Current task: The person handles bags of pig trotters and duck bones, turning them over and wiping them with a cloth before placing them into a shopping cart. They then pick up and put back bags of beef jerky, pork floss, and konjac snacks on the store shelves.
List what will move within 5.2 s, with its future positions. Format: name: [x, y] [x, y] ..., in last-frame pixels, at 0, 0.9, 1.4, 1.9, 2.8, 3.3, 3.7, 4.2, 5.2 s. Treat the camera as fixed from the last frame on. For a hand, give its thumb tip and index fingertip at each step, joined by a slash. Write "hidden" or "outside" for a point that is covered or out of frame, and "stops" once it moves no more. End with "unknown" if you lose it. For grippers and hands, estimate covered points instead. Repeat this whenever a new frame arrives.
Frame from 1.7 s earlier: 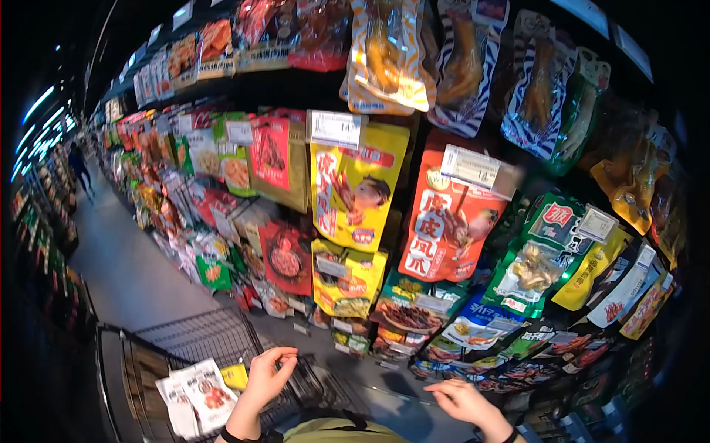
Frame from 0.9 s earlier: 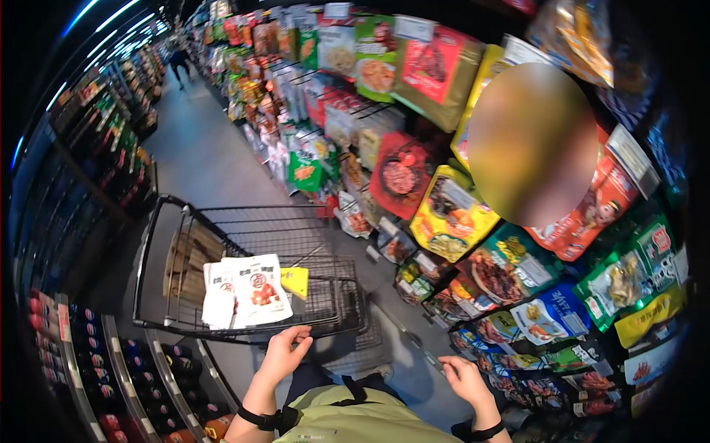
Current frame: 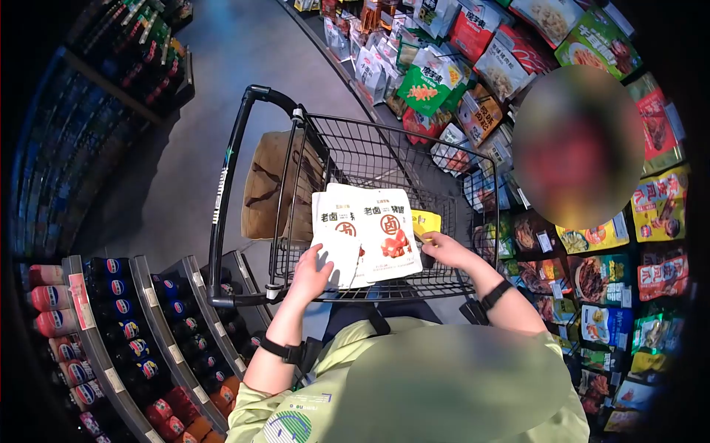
white pig trotter bag: [387, 233] [400, 220] [448, 189] [477, 217] [507, 186] [447, 188] [430, 207] [459, 213] [497, 192]
white cloth: [337, 259] [345, 243] [467, 170] [386, 189] [383, 235] [422, 228] [376, 242] [370, 227] [435, 268]
left hand: [330, 264]/[319, 245] [337, 252]/[335, 237] [464, 212]/[479, 166] [388, 191]/[383, 182] [387, 249]/[390, 217] [445, 281]/[439, 218] [406, 279]/[407, 230] [394, 234]/[386, 211] [426, 296]/[472, 279]
right hand: [424, 245]/[425, 234] [414, 221]/[401, 213] [450, 220]/[430, 204] [507, 224]/[484, 209] [553, 181]/[526, 160] [488, 236]/[467, 179] [521, 211]/[527, 175] [516, 211]/[478, 203] [537, 203]/[508, 189]

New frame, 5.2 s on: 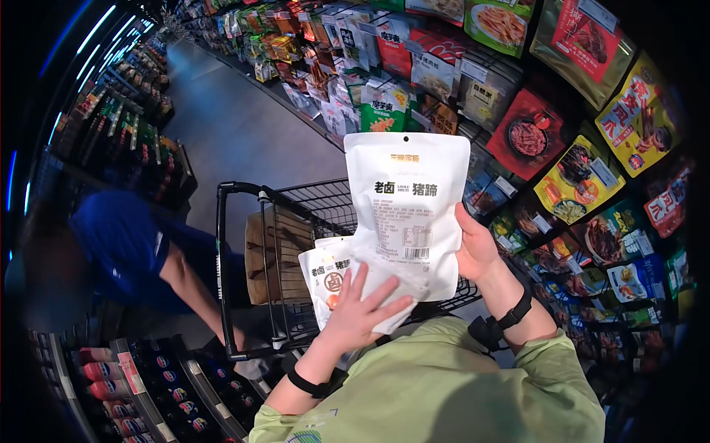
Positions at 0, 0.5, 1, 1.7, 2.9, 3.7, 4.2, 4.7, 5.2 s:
white pig trotter bag: [406, 214] [447, 208] [482, 203] [483, 222] [573, 252] [579, 238] [568, 262] [553, 270] [540, 289]
white cloth: [383, 297] [389, 241] [379, 282] hidden [389, 291] stops
left hand: [381, 323]/[410, 300] [410, 283]/[409, 239] [379, 271]/[375, 268] [451, 253]/[447, 236] [556, 290]/[547, 279] [574, 306]/[555, 267] [559, 312]/[550, 277] [536, 289]/[528, 271] [515, 291]/[512, 287]

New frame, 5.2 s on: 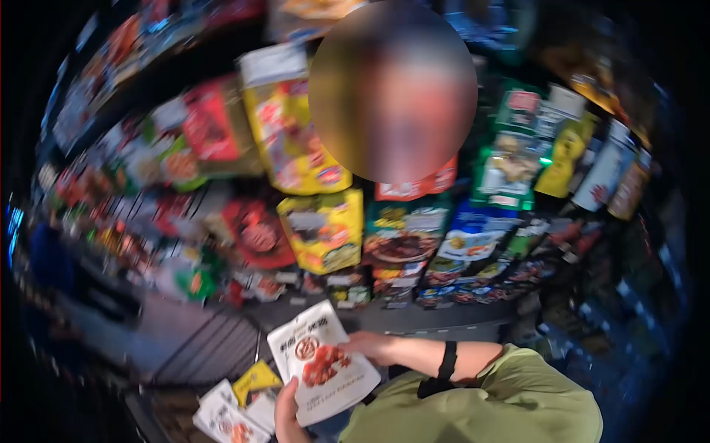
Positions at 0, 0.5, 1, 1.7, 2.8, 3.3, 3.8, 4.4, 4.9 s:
white pig trotter bag: [322, 361] [397, 352] [499, 357] [546, 384] [543, 388] [525, 401] [501, 412] outside [413, 442]
left hand: [295, 380]/[304, 372] [404, 311]/[410, 305] [480, 369]/[475, 359] [541, 392]/[535, 385] [543, 399]/[536, 387] [524, 419]/[514, 404] [496, 433]/[488, 414] outside outside/[385, 440]
right hand: [335, 347]/[329, 349] [414, 353]/[404, 351] [518, 362]/[508, 362] [560, 379]/[552, 380] [561, 380]/[552, 378] [546, 388]/[534, 387] [530, 400]/[517, 397] [454, 441]/[440, 435] outside/[430, 438]

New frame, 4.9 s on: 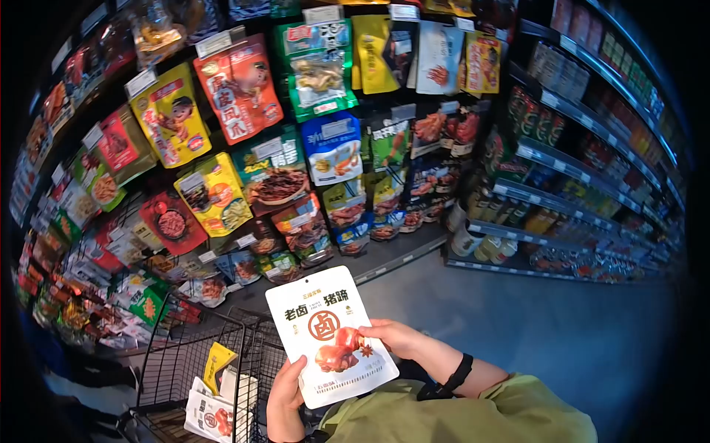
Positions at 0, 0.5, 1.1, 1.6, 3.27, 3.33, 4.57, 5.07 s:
white pig trotter bag: [331, 336] [341, 313] [322, 320] [327, 314] [229, 323] [229, 320] [208, 345] [224, 362]
left hand: [304, 358]/[308, 345] [306, 356]/[312, 336] [284, 379]/[289, 357] [272, 378]/[280, 357] [205, 344]/[200, 337] [207, 347]/[199, 335] [168, 342]/[172, 331] [179, 376]/[179, 368]
right hand: [360, 331]/[350, 329] [375, 324]/[361, 321] [343, 336]/[330, 337] [329, 338]/[316, 335] [232, 276]/[225, 283] [232, 275]/[225, 280] [196, 310]/[192, 313] [188, 333]/[187, 337]

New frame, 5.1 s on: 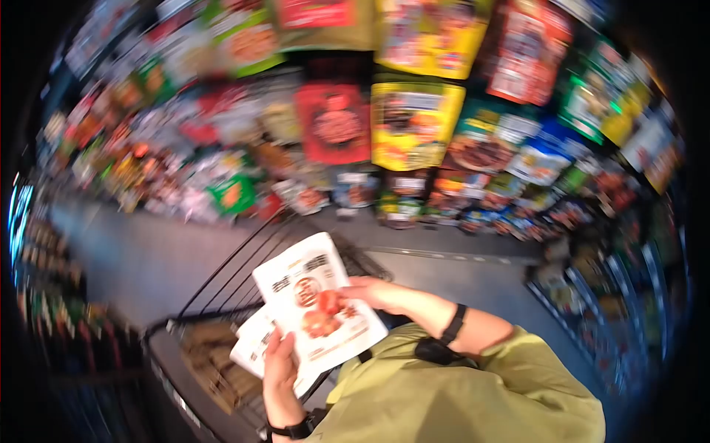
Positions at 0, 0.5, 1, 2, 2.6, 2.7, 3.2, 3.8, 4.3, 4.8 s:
white pig trotter bag: [318, 302] [281, 344] [280, 349] [273, 301] stops
white cloth: [319, 341] [319, 341] [319, 341] [319, 341] [319, 341] [319, 341] [327, 282] [302, 245] [364, 261] [381, 304]
yellow and black duck bone bag: [307, 299] [307, 299] [307, 304] [257, 310] [286, 290] [296, 278] [388, 245] [383, 259] [361, 280] [404, 231]
left hand: [292, 335]/[289, 320] [263, 369]/[258, 358] [271, 378]/[265, 372] [270, 341]/[232, 323] [270, 319]/[269, 307] [275, 309]/[275, 299] [337, 301]/[329, 269] [316, 258]/[309, 240] [379, 286]/[378, 251] [390, 326]/[406, 308]
right hand: [338, 292]/[327, 292] [287, 329]/[291, 329] [323, 298]/[332, 288] [264, 305]/[259, 302] [306, 286]/[295, 286] [320, 276]/[310, 278] [421, 246]/[402, 258] [404, 268]/[387, 270] [388, 251]/[350, 264] [444, 221]/[418, 226]

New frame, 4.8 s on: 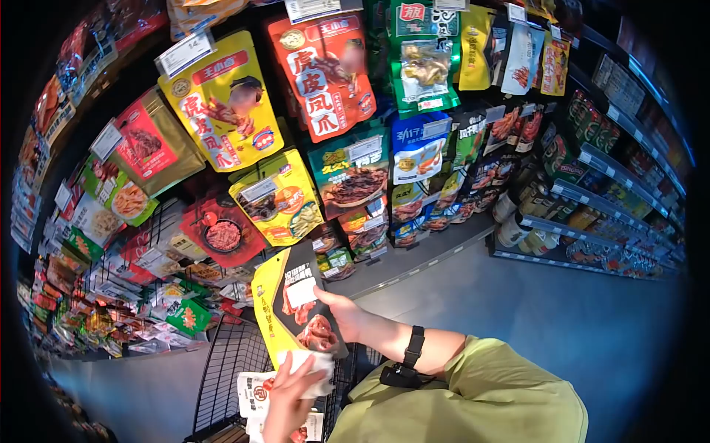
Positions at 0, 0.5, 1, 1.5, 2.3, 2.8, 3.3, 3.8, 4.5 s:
white cloth: [311, 371] [258, 323] [311, 358] [256, 386] [251, 430] [188, 386] [252, 382] [206, 401] [270, 390]
yellow and black duck bone bag: [296, 307] [302, 351] [293, 307] [252, 355] [260, 366] [264, 384] [251, 345] [259, 336] [253, 334]
left hand: [314, 390]/[317, 372] [269, 340]/[257, 317] [318, 387]/[336, 361] [298, 391]/[251, 364] [277, 418]/[259, 391] [228, 384]/[204, 366] [303, 391]/[287, 365] [202, 406]/[209, 387] [306, 406]/[302, 384]
right hand: [315, 287]/[296, 303] [297, 332]/[285, 345] [318, 290]/[297, 307] [262, 356]/[250, 341] [278, 353]/[269, 357] [265, 363]/[261, 377] [269, 317]/[249, 329] [279, 302]/[257, 320] [275, 304]/[251, 322]

